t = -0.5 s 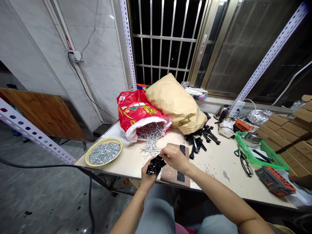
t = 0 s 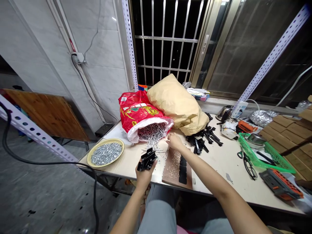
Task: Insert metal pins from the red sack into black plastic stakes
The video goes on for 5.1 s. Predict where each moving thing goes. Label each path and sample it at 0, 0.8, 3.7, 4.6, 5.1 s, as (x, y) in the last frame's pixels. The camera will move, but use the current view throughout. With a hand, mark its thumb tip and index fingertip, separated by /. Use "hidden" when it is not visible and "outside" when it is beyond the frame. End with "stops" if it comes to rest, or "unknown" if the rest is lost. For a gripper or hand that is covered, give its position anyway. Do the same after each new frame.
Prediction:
left hand: (156, 163)/(151, 157) (155, 164)/(149, 159) (150, 160)/(146, 156) (153, 162)/(150, 159) unknown
right hand: (167, 142)/(167, 141) (159, 142)/(160, 141) unknown

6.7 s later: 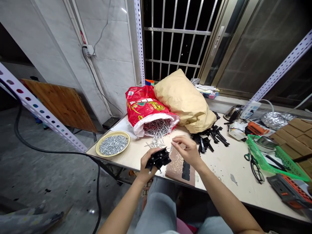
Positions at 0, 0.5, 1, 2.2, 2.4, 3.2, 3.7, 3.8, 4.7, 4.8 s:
bunch of black plastic stakes: (158, 159) (143, 152) (144, 156) (199, 156) (211, 152) (243, 169) (259, 173) (257, 172) (228, 163) (225, 163)
left hand: (159, 160)/(159, 151) (153, 154)/(149, 149) (153, 158)/(148, 153) (197, 164)/(193, 154) (209, 160)/(203, 152) (228, 167)/(222, 157) (230, 170)/(232, 163) (228, 167)/(227, 158) (228, 160)/(220, 153) (214, 154)/(209, 147)
right hand: (174, 144)/(172, 143) (170, 147)/(170, 147) (170, 147)/(168, 146) (216, 167)/(218, 155) (236, 164)/(234, 156) (248, 175)/(242, 171) (241, 177)/(241, 168) (246, 175)/(247, 168) (222, 170)/(220, 170) (221, 171)/(219, 170)

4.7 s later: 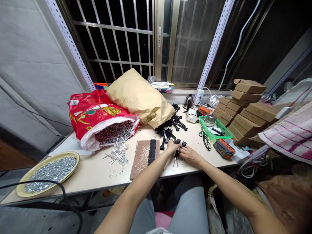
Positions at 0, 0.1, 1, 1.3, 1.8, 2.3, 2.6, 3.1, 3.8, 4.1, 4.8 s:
black plastic stake with pin: hidden hidden (164, 160) (160, 164) (161, 166) (163, 167) (163, 167) (163, 167) (164, 167) stops
left hand: (183, 145)/(178, 141) (172, 144)/(168, 139) (126, 163)/(128, 164) (128, 160)/(129, 161) (135, 159)/(137, 158) (138, 158)/(139, 157) (138, 158)/(139, 157) (138, 158)/(140, 158) (140, 160)/(142, 159) stops
right hand: (181, 155)/(181, 155) (181, 156)/(180, 156) (164, 164)/(165, 167) (155, 162)/(155, 164) (144, 161)/(146, 164) (146, 162)/(148, 165) (146, 162)/(148, 165) (147, 162)/(148, 164) (147, 163)/(149, 166) stops

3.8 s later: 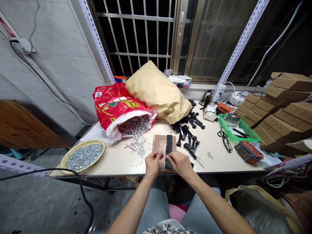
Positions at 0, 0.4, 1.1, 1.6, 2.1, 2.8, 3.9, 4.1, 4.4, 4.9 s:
black plastic stake with pin: (185, 162) (186, 162) (187, 162) (188, 161) (190, 162) (191, 162) (184, 166) (204, 185) hidden hidden
left hand: (161, 153)/(162, 152) (162, 153)/(163, 153) (163, 153)/(164, 154) (163, 154)/(164, 155) (164, 155)/(165, 156) (166, 156)/(166, 159) (153, 153)/(152, 150) (154, 152)/(154, 150) (149, 148)/(149, 147) (142, 154)/(143, 153)
right hand: (168, 157)/(170, 160) (169, 157)/(171, 160) (169, 157)/(171, 160) (170, 157)/(173, 161) (171, 158)/(174, 161) (172, 159)/(175, 161) (175, 166)/(175, 170) (198, 188)/(199, 190) (239, 201)/(238, 200) (197, 163)/(194, 163)

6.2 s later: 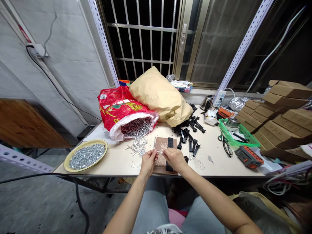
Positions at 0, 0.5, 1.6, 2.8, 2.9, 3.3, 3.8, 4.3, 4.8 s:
black plastic stake with pin: (184, 159) (185, 160) (192, 160) hidden hidden hidden hidden hidden hidden
black plastic stake with pin: (196, 150) (196, 150) (196, 150) (197, 148) (196, 148) (196, 159) (188, 160) (189, 161) (192, 154)
left hand: (157, 151)/(158, 151) (160, 152)/(160, 152) (157, 151)/(157, 150) (141, 156)/(142, 155) (145, 155)/(146, 155) (150, 151)/(150, 152) (160, 152)/(155, 148) (162, 153)/(156, 147) (156, 153)/(153, 148)
right hand: (163, 153)/(165, 156) (165, 155)/(167, 158) (173, 162)/(176, 165) (192, 158)/(193, 160) (192, 157)/(193, 159) (177, 155)/(175, 155) (165, 155)/(166, 158) (166, 156)/(168, 159) (172, 159)/(174, 162)

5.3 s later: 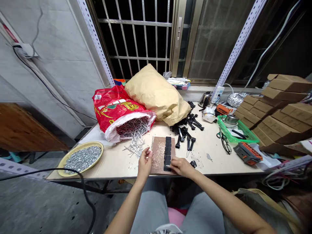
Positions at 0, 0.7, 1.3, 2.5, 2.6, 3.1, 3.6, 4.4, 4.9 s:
black plastic stake with pin: (191, 164) (242, 198) hidden hidden hidden hidden hidden hidden hidden
black plastic stake with pin: (192, 143) (192, 143) (192, 143) (182, 160) (182, 160) (183, 160) (182, 164) (189, 158) (184, 167)
left hand: (153, 153)/(151, 148) (156, 153)/(157, 152) (138, 156)/(139, 155) (155, 152)/(152, 149) (156, 151)/(152, 149) (157, 151)/(152, 146) (159, 152)/(154, 144) (152, 151)/(150, 148) (153, 151)/(152, 148)
right hand: (170, 167)/(174, 170) (229, 190)/(232, 194) (190, 155)/(191, 156) (162, 154)/(163, 156) (162, 154)/(163, 157) (162, 154)/(165, 157) (164, 153)/(166, 159) (171, 161)/(173, 163) (171, 165)/(175, 169)

